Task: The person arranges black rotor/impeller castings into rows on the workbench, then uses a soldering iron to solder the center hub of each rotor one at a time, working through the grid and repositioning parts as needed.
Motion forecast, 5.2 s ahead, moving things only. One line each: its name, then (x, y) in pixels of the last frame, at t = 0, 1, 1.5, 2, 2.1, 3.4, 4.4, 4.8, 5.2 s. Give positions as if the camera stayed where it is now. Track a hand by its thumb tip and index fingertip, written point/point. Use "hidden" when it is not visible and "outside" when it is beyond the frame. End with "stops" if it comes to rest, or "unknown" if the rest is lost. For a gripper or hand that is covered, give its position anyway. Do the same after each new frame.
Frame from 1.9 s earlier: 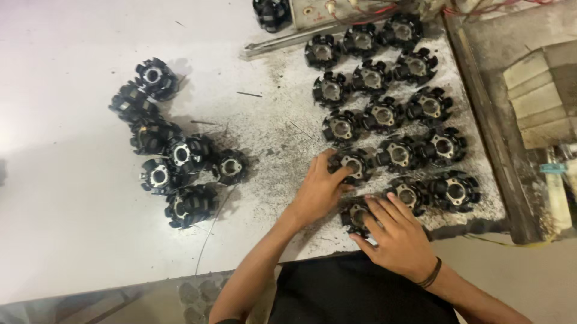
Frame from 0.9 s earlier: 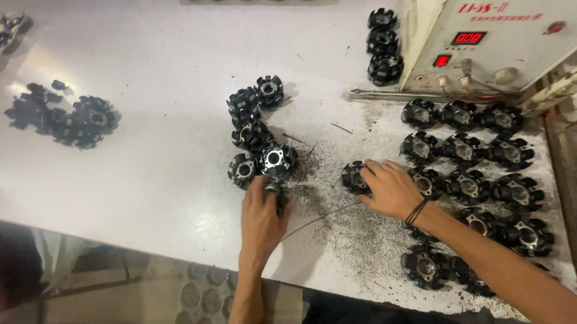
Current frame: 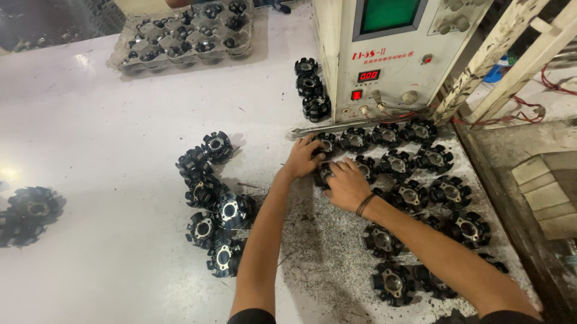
black rotor with metal hub: (232, 212) (317, 220) (333, 209) (332, 205) stops
black rotor with metal hub: hidden (236, 210) (239, 205) (323, 242) (328, 243) (337, 241) stops
black rotor with metal hub: hidden hidden hidden (249, 206) (249, 205) (341, 286) stops
black rotor with metal hub: (225, 257) (225, 257) (225, 257) (225, 257) (225, 257) (221, 251) (286, 162) (288, 150) (288, 150)
black rotor with metal hub: hidden hidden hidden hidden hidden hidden (290, 207) (295, 186) (293, 181)
left hand: (334, 150)/(335, 137) (319, 242)/(316, 223) (254, 212)/(238, 209) (274, 213)/(253, 202) (267, 213)/(250, 205) (246, 253)/(223, 250) (292, 207)/(288, 188) (303, 160)/(299, 145) (217, 181)/(193, 183)
right hand: (324, 196)/(334, 185) (327, 191)/(333, 177) (332, 227)/(339, 208) (338, 270)/(336, 245) (340, 270)/(339, 248) (334, 295)/(336, 265) (290, 194)/(293, 188) (292, 204)/(299, 189) (301, 205)/(303, 183)

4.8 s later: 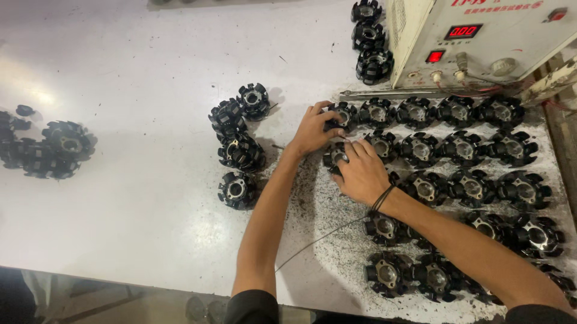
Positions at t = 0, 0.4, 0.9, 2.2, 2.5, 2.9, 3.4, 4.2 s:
black rotor with metal hub: (240, 152) (244, 150) (330, 184) (340, 184) stops
black rotor with metal hub: hidden hidden (261, 158) (342, 221) stops
black rotor with metal hub: hidden hidden hidden (308, 237) (335, 266) stops
black rotor with metal hub: (235, 190) (235, 190) (235, 190) (235, 190) (235, 190) (245, 183) (299, 119) (304, 117)
black rotor with metal hub: hidden hidden hidden hidden hidden hidden (278, 164) (303, 151)
black rotor with metal hub: (226, 116) (226, 116) (226, 116) (226, 116) (226, 116) (226, 116) (226, 116) (235, 144)
left hand: (355, 130)/(353, 113) (256, 142)/(232, 141) (323, 204)/(327, 189) (311, 262)/(311, 240) (328, 287)/(333, 264) (261, 203)/(227, 176) (295, 176)/(271, 137) (247, 159)/(231, 142)
right hand: (333, 176)/(343, 161) (344, 180)/(349, 155) (346, 167)/(347, 153) (349, 247)/(348, 227) (353, 248)/(349, 228) (266, 214)/(253, 167) (295, 138)/(294, 121) (307, 172)/(314, 153)

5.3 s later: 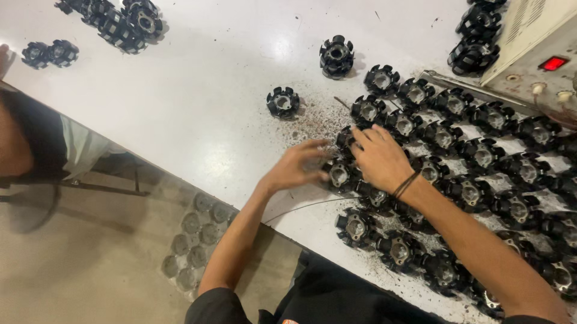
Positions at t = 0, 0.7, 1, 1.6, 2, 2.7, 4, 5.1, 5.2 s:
black rotor with metal hub: (282, 102) (319, 213) stops
stack of black rotors: (336, 56) (336, 56) (336, 56) (326, 52) (233, 69) (229, 75) stops
thin solder wire: (307, 205) (307, 205) (307, 205) (307, 205) (307, 205) (271, 205) (260, 262) outside outside
left hand: (328, 177)/(332, 156) (315, 240)/(319, 219) (318, 243)/(323, 213) (341, 68)/(332, 39) (262, 69)/(232, 53) (231, 225)/(231, 225) (147, 213)/(163, 239) (286, 271)/(291, 261) outside/(396, 308)
right hand: (358, 166)/(357, 149) (338, 200)/(343, 183) (343, 201)/(345, 184) (369, 122)/(367, 94) (367, 124)/(366, 95) (317, 204)/(307, 172) outside outside outside

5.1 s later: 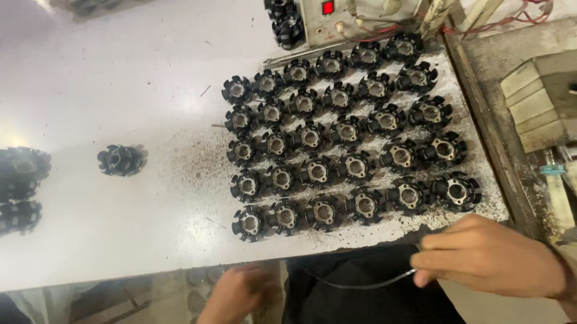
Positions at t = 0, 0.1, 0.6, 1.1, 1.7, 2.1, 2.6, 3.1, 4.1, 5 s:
thin solder wire: (365, 286) (360, 271) (445, 254) (484, 244) (520, 243) hidden hidden hidden (444, 151) hidden
blue and cream soldering iron: (572, 180) (572, 180) (572, 180) outside (569, 274) (466, 205) (553, 290) (546, 278) (544, 227) (549, 176)
left hand: (266, 289)/(268, 278) (332, 294)/(340, 260) (420, 258)/(424, 269) (444, 250)/(455, 251) (481, 253)/(493, 252) (478, 216)/(488, 212) (426, 213)/(443, 200) (426, 217)/(440, 205) (414, 175)/(427, 165) (426, 142)/(443, 132)
right hand: (440, 282)/(435, 269) (404, 273)/(403, 264) (457, 269)/(456, 262) outside (556, 285)/outside (434, 260)/(456, 233) (533, 290)/(529, 271) (517, 267)/(526, 254) (527, 226)/(527, 217) (549, 171)/(544, 167)

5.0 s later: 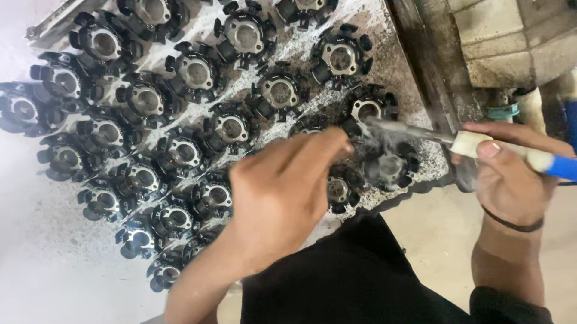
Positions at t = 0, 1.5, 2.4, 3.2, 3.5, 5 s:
thin solder wire: hidden (251, 183) (224, 156) (252, 141) (256, 141) (232, 161)
blue and cream soldering iron: (491, 150) (434, 35) outside outside outside outside
left hand: (326, 148)/(345, 135) (278, 25)/(285, 7) outside outside outside outside
right hand: (492, 137)/(486, 125) (407, 32)/(408, 19) outside outside outside outside

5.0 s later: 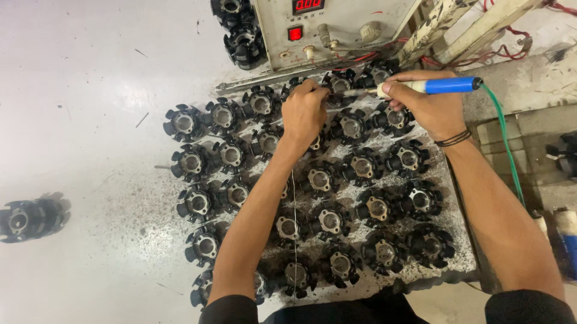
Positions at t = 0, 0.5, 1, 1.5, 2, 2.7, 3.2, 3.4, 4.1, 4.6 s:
thin solder wire: (295, 212) (301, 197) (297, 239) (301, 237) hidden hidden hidden hidden hidden hidden
blue and cream soldering iron: (406, 88) (429, 88) (425, 162) (422, 152) (437, 189) (435, 206) (460, 237) (467, 279) (462, 269) (445, 275)
left hand: (318, 103)/(328, 91) (316, 90)/(319, 88) (321, 143)/(332, 133) (332, 148)/(341, 138) (318, 160)/(326, 150) (343, 195)/(352, 179) (327, 199)/(337, 190) (346, 231)/(357, 219) (350, 228)/(358, 218) (362, 226)/(365, 218)
right hand: (386, 84)/(387, 80) (405, 88)/(403, 81) (411, 156)/(411, 143) (404, 147)/(406, 138) (425, 182)/(425, 167) (416, 200)/(423, 189) (453, 232)/(449, 217) (448, 268)/(451, 253) (440, 258)/(444, 245) (423, 267)/(430, 249)

